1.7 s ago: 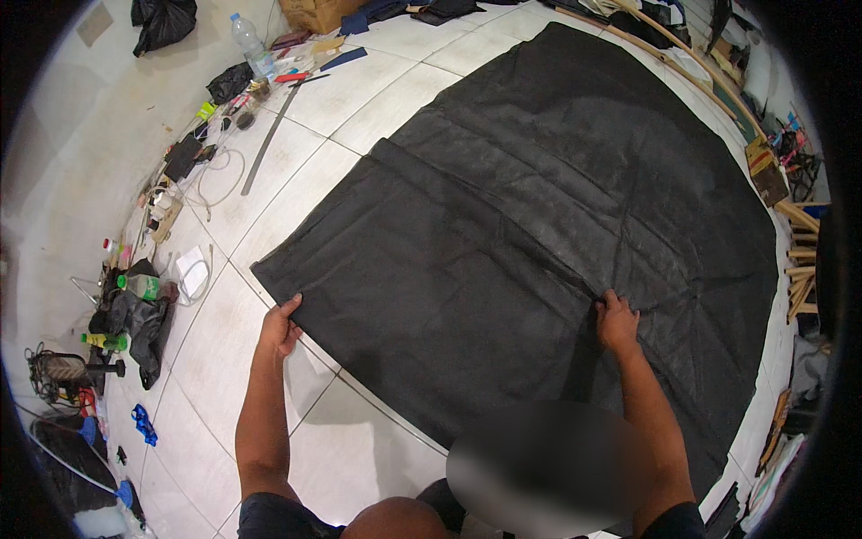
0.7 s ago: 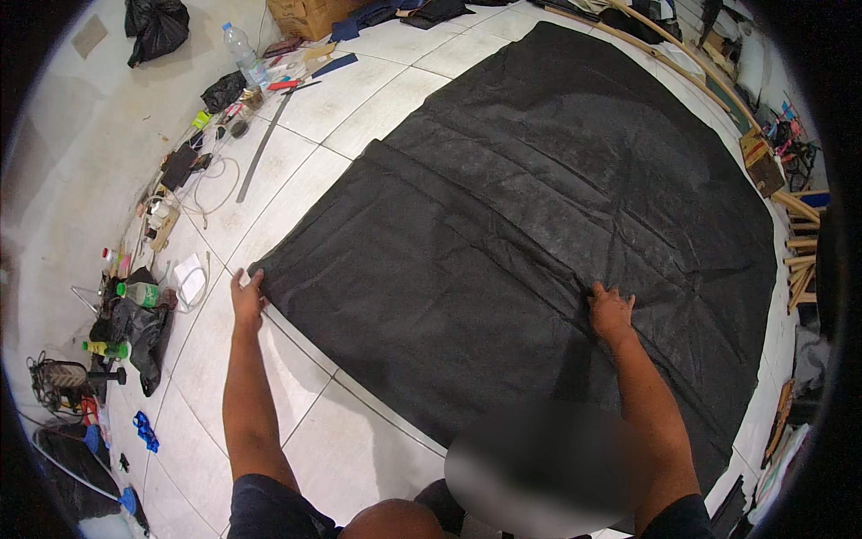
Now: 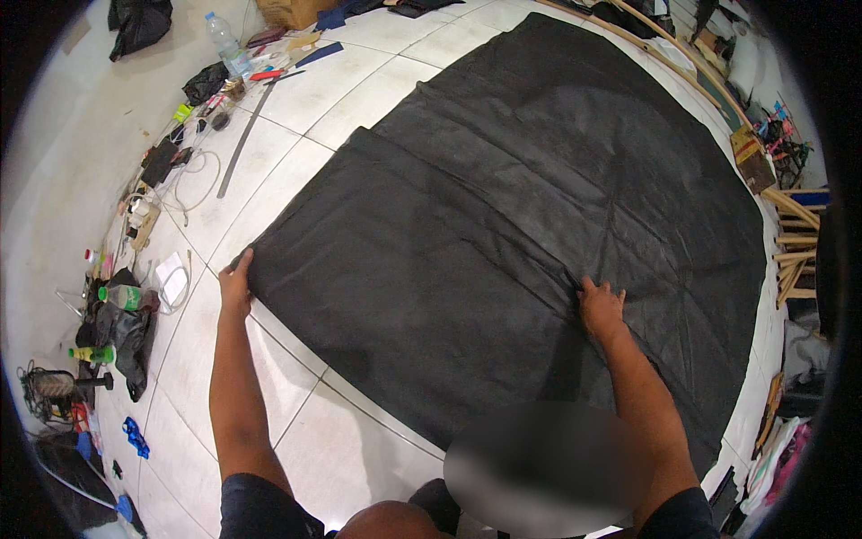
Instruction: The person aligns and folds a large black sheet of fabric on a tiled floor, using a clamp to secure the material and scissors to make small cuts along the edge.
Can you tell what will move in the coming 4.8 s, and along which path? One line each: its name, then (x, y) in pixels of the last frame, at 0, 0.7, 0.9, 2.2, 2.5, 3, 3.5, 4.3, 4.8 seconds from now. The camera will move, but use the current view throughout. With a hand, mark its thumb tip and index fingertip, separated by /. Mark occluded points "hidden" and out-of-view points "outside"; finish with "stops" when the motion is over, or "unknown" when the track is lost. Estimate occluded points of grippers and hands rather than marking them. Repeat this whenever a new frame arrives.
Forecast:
large black fabric sheet: (536, 226) (607, 285) (618, 304) (651, 340) (663, 342) (699, 379) (698, 402) (706, 388) (707, 391)
left hand: (248, 257)/(247, 266) (297, 338)/(312, 329) (330, 315)/(337, 307) (302, 311)/(308, 294) (351, 296)/(343, 287) (605, 325)/(605, 298) (654, 371)/(653, 352) (658, 340)/(653, 319) (659, 344)/(653, 337)
right hand: (582, 296)/(585, 283) (661, 475)/(669, 464) (620, 526)/(608, 535) (656, 508)/(651, 503) (643, 511)/(637, 508) (649, 520)/(643, 525) (662, 521)/(652, 525) (664, 510)/(662, 513) (659, 516)/(657, 521)

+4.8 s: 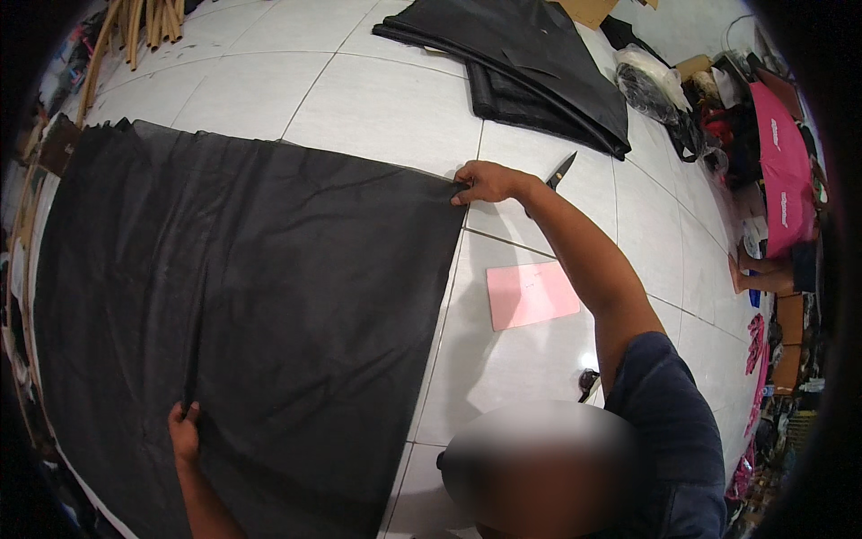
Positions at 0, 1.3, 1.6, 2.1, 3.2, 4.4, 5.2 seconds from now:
large black fabric sheet: (191, 317) (186, 320) (189, 317) (188, 320) (192, 319) (193, 324) (196, 398)
left hand: (195, 406)/(195, 406) (194, 408)/(191, 400) (191, 408)/(188, 402) (193, 409)/(192, 404) (198, 409)/(194, 404) (197, 404)/(197, 402) outside
right hand: (455, 202)/(470, 189) (453, 193)/(454, 179) (453, 191)/(454, 179) (454, 192)/(455, 182) (455, 177)/(458, 171) (468, 177)/(467, 169) (447, 312)/(444, 311)

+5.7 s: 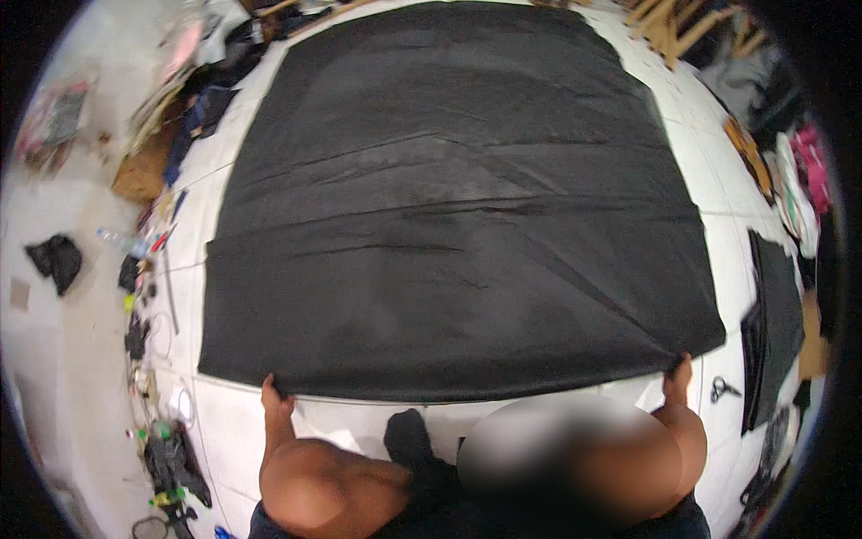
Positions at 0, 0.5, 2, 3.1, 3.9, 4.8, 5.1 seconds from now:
large black fabric sheet: (451, 189) (513, 126) (568, 194) (584, 184) (554, 167) (385, 178) (347, 199)
left hand: (270, 372)/(279, 369) (163, 242)/(167, 235) (393, 341)/(399, 304) (542, 247)/(530, 215) (545, 251)/(532, 218) (285, 249)/(266, 233) (326, 258)/(304, 240)
right hand: (684, 351)/(677, 344) (778, 181)/(772, 181) (671, 336)/(685, 331) (631, 253)/(643, 235) (621, 209)/(635, 196) (551, 231)/(562, 206) (436, 259)/(441, 225)

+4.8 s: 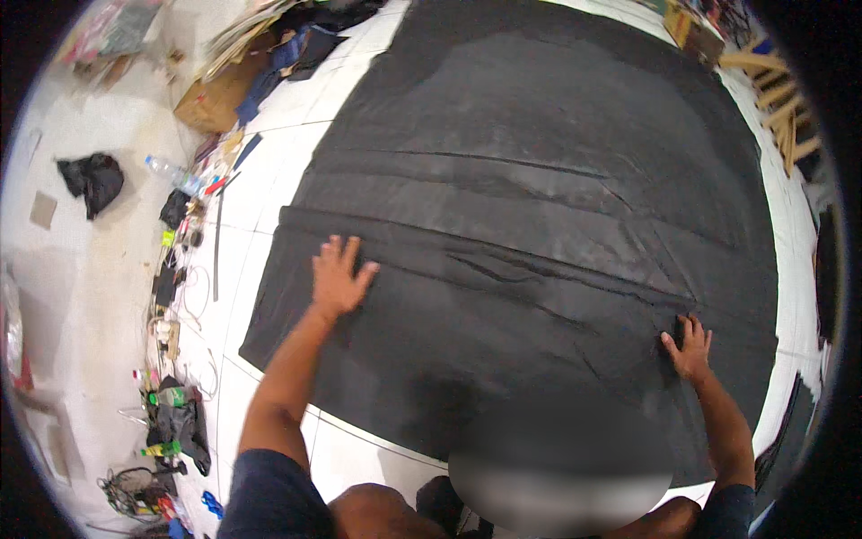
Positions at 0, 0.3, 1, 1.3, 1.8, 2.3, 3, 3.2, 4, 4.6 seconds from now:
large black fabric sheet: (525, 222) (470, 230) (465, 234) (494, 228) (501, 225) (582, 242) (628, 274) (610, 314) (643, 259) (640, 230)
left hand: (377, 266)/(355, 237) (425, 292)/(402, 260) (248, 351)/(242, 356) (248, 345)/(247, 347) (250, 350)/(243, 358) (313, 395)/(318, 387) (268, 371)/(275, 369) (250, 414)/(256, 410) (406, 358)/(390, 321) unknown
right hand: (665, 338)/(681, 313) (551, 336)/(568, 299) (542, 335)/(563, 299) (543, 338)/(563, 297) (550, 341)/(565, 305) (676, 498)/(682, 496) (718, 478)/(715, 477) (719, 519)/(718, 513) (700, 418)/(723, 394) (661, 399)/(682, 368)

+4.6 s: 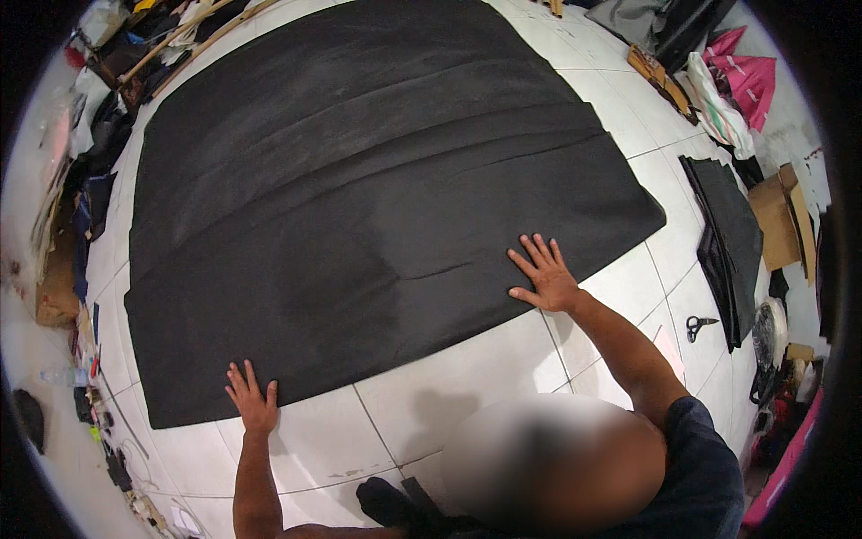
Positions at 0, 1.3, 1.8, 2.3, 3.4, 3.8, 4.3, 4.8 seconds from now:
large black fabric sheet: (370, 175) (313, 247) (251, 286) (268, 282) (485, 195) (529, 189) (534, 199) (532, 197)
right hand: (512, 293)/(513, 252) (654, 276)/(663, 273) (477, 239)/(454, 212) (460, 219)/(446, 195) (660, 308)/(659, 314) (673, 293)/(679, 289) (675, 286)/(677, 292) (673, 295)/(678, 307)

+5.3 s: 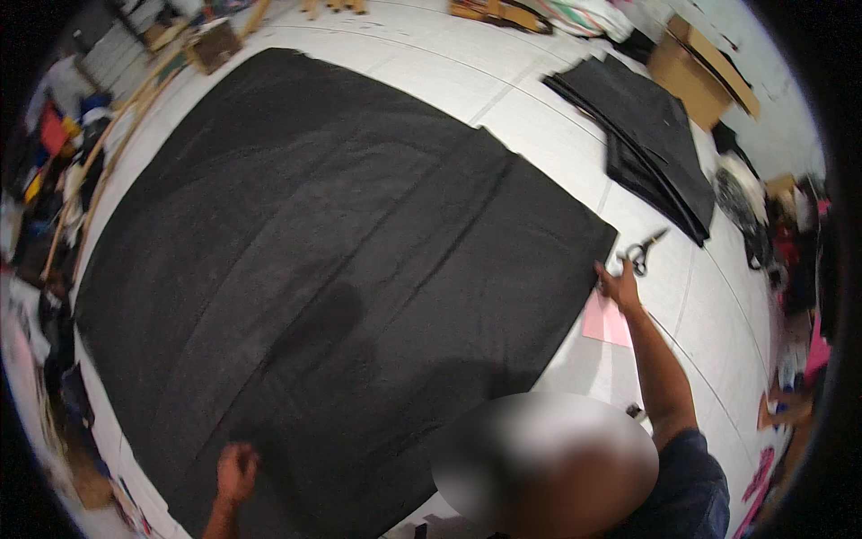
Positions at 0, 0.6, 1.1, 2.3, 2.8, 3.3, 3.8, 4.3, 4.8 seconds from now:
large black fabric sheet: (310, 269) (252, 367) (286, 399) (235, 312) (238, 313) (244, 306) (205, 342) (248, 343) (226, 402)
left hand: (254, 460)/(250, 453) outside outside (262, 496)/(230, 484) (241, 514)/(232, 524) (223, 524)/(224, 511) (162, 530)/(164, 518) outside outside
right hand: (595, 269)/(619, 261) (567, 297)/(562, 305) (653, 274)/(644, 270) (386, 356)/(366, 309) (443, 284)/(460, 265) (495, 227)/(479, 225) (476, 113)/(469, 112) (532, 240)/(535, 239) (529, 191)/(536, 165)

